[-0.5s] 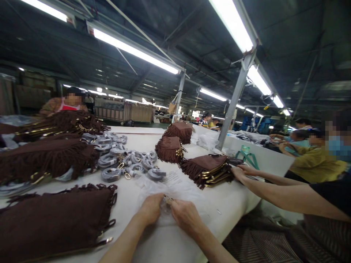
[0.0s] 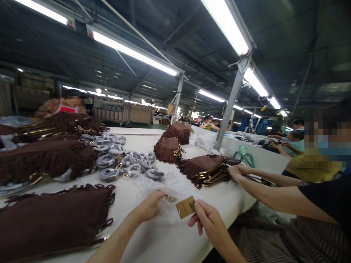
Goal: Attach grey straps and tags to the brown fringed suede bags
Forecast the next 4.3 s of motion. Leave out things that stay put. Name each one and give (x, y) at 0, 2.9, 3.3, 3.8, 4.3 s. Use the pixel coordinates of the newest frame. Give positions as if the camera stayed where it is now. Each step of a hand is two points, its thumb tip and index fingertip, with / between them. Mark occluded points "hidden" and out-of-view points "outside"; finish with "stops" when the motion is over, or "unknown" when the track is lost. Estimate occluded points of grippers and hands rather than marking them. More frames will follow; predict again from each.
brown cardboard hang tag: (185, 207) hidden outside (33, 240) (32, 215)
brown fringed suede bag: (55, 221) (55, 221) (61, 217) (44, 207) (69, 195)
left hand: (160, 211)/(175, 200) outside outside (21, 204)/(27, 213) (50, 187)/(58, 176)
right hand: (194, 202)/(190, 214) outside outside (73, 182)/(77, 182) (79, 164)/(82, 162)

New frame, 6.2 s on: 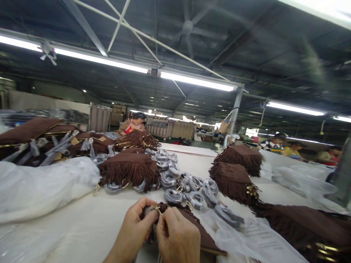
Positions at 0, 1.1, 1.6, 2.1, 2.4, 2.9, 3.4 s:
brown cardboard hang tag: hidden (151, 249) (153, 241) (158, 244) (180, 216) (152, 204) (133, 202)
brown fringed suede bag: (185, 228) (182, 235) (181, 237) (175, 238) (166, 239) (171, 234) (175, 230)
left hand: (161, 210)/(158, 211) (146, 198)/(145, 210) (149, 216)/(151, 220) (148, 216)/(146, 217) (145, 207)/(144, 208) (141, 203)/(147, 204) (130, 194)/(129, 203)
right hand: (166, 217)/(163, 226) (148, 223)/(145, 223) (152, 209)/(154, 221) (154, 215)/(157, 216) (173, 209)/(167, 208) (159, 203)/(160, 211) (141, 254)/(146, 216)

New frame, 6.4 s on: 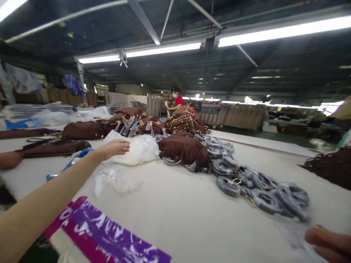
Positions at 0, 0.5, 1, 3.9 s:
stack of brown fringed suede bags: (184, 149) (184, 149) (184, 149) (205, 165)

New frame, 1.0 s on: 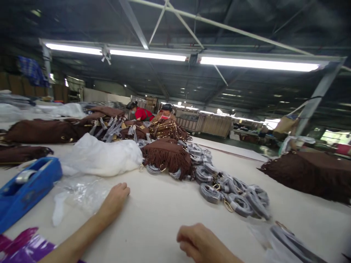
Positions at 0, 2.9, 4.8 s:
stack of brown fringed suede bags: (167, 156) (202, 173) (230, 256)
left hand: (124, 194)/(127, 200) (183, 172)/(188, 167) (161, 226)/(160, 225)
right hand: (185, 246)/(177, 246) (223, 200)/(216, 208) (223, 229)/(230, 234)

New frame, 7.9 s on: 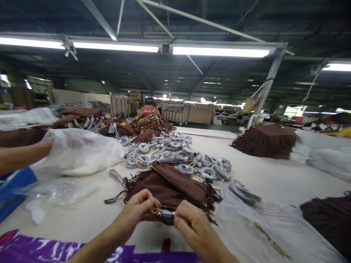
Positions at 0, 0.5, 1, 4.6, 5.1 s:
coiled grey strap with gold clasps: (167, 216) (189, 218) (213, 220) hidden hidden

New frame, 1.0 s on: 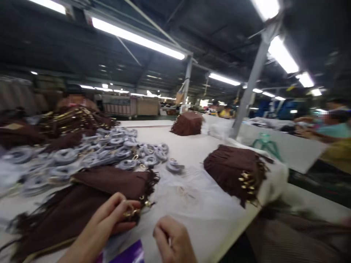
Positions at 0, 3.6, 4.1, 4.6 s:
coiled grey strap with gold clasps: (130, 215) hidden hidden outside

